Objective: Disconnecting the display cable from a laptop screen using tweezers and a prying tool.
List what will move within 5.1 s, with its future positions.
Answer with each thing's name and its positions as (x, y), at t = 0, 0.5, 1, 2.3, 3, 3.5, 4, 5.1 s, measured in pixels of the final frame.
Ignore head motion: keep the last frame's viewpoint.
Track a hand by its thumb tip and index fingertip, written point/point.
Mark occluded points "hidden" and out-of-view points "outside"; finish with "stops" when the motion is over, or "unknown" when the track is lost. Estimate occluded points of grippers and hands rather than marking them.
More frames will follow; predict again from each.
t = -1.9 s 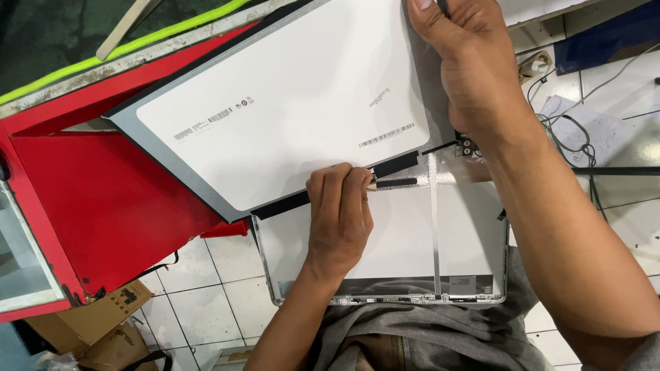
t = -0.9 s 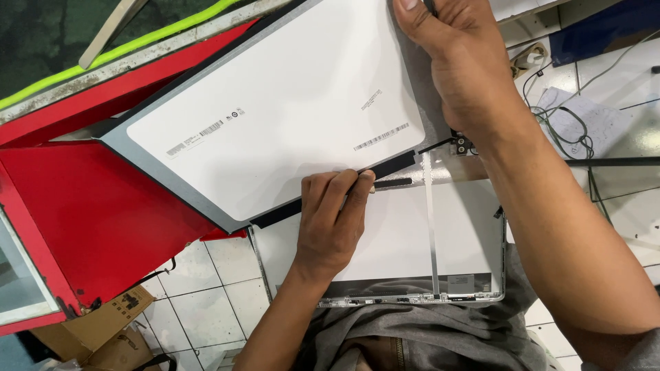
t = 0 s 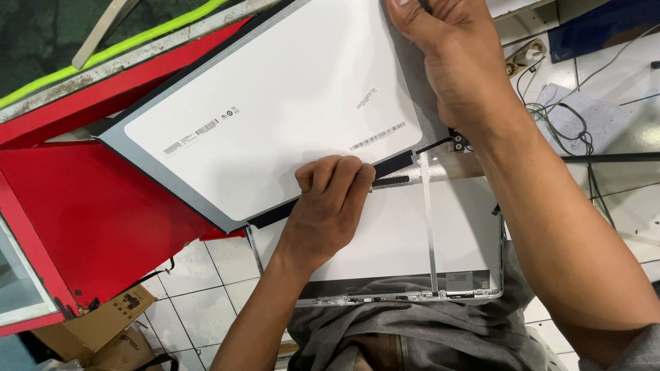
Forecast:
laptop LCD panel with white back: (278, 110) (273, 108) (275, 111) (271, 107) (263, 118) (263, 82) (293, 38) outside
thin display cable with connector: (371, 185) (362, 182) (364, 183) (363, 182) (362, 183) (361, 178) (356, 173) (384, 197)
left hand: (344, 175)/(363, 179) (347, 174)/(348, 182) (339, 187)/(354, 189) (356, 192)/(366, 190) (351, 186)/(363, 196) (360, 177)/(362, 184) (349, 175)/(355, 176) (362, 228)/(357, 220)
right hand: outside/(407, 21) outside outside/(399, 15) outside/(390, 16) outside/(493, 55) outside outside unknown

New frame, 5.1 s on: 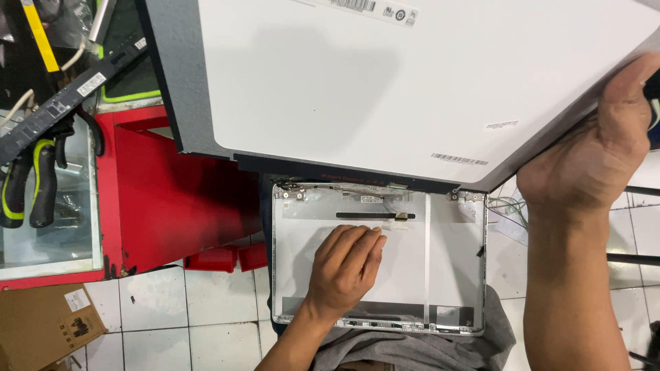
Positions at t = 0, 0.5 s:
laptop LCD panel with white back: (382, 67) (345, 183)
left hand: (380, 239)/(378, 231) (311, 259)/(275, 206)
right hand: (651, 66)/(610, 9) (510, 150)/(475, 150)

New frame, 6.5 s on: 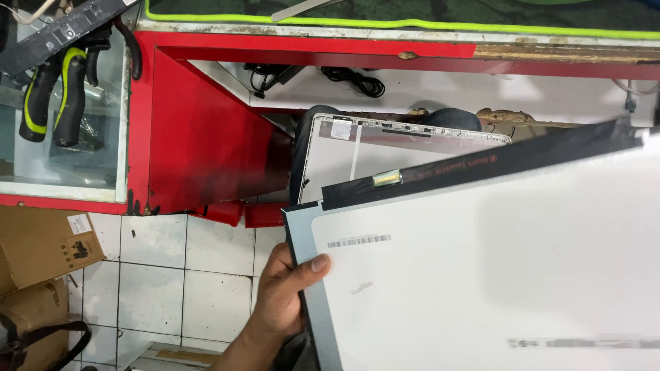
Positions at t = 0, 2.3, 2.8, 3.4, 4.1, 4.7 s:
laptop LCD panel with white back: (516, 294) (428, 268) (450, 309) (462, 358) (467, 338) (431, 346)
silver laptop lid cover: (397, 160) (397, 160) (397, 160) (397, 160) (404, 189) (414, 172)

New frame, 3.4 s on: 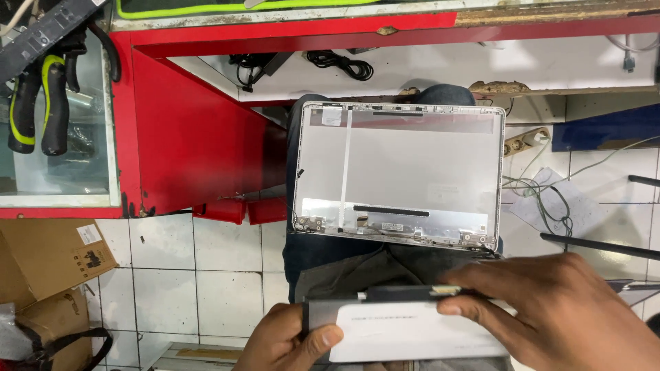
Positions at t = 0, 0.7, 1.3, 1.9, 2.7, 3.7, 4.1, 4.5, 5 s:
laptop LCD panel with white back: (464, 330) (471, 311) (436, 322) (404, 306) stops
silver laptop lid cover: (398, 173) (398, 166) (407, 149) stops
thin display cable with connector: (362, 221) (362, 221) (362, 221) (355, 187) (383, 182) (400, 173) (395, 173) stops
left hand: (336, 323)/(348, 313) (336, 218)/(347, 202) (352, 194)/(355, 178) (367, 207)/(370, 203) (372, 222)/(374, 217) (373, 216)/(374, 208) stops
right hand: (443, 310)/(444, 278) (470, 246)/(454, 242) (389, 246)/(392, 249) (379, 245)/(382, 246) (384, 238)/(383, 242) (383, 233)/(379, 238) stops

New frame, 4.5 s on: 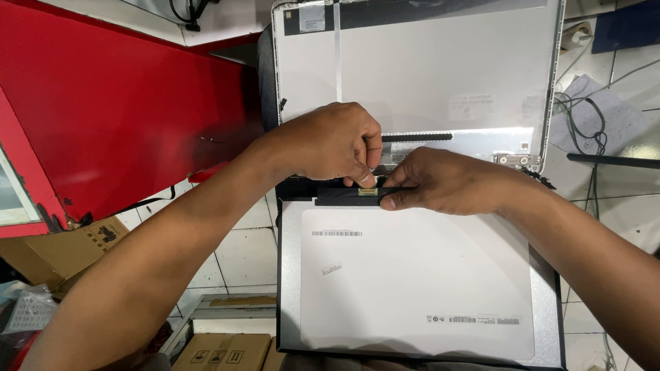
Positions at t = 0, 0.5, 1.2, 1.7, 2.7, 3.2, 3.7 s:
left hand: (371, 187)/(372, 172) (370, 186)/(374, 173) (375, 183)/(378, 170) (373, 187)/(374, 171) (374, 189)/(376, 179) (368, 200)/(371, 176) (365, 204)/(371, 201)
right hand: (387, 203)/(381, 201) (389, 203)/(382, 200) (392, 201)/(384, 197) (388, 203)/(379, 194) (391, 199)/(386, 199) (397, 197)/(394, 202) (389, 199)/(410, 216)

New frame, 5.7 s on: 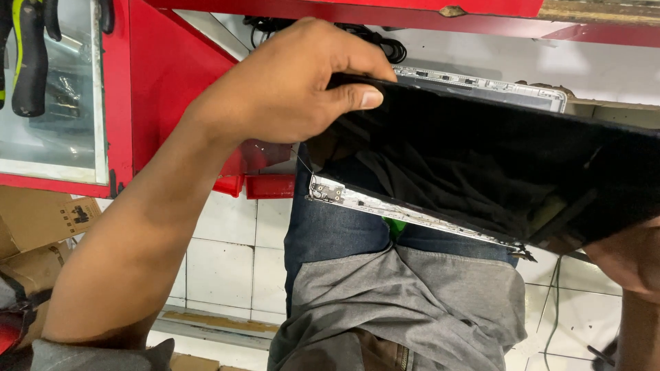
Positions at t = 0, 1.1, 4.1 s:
laptop LCD panel with white back: (480, 165) (445, 253) (443, 184)
left hand: (381, 103)/(387, 100) (314, 133)/(315, 143) (299, 173)/(283, 155)

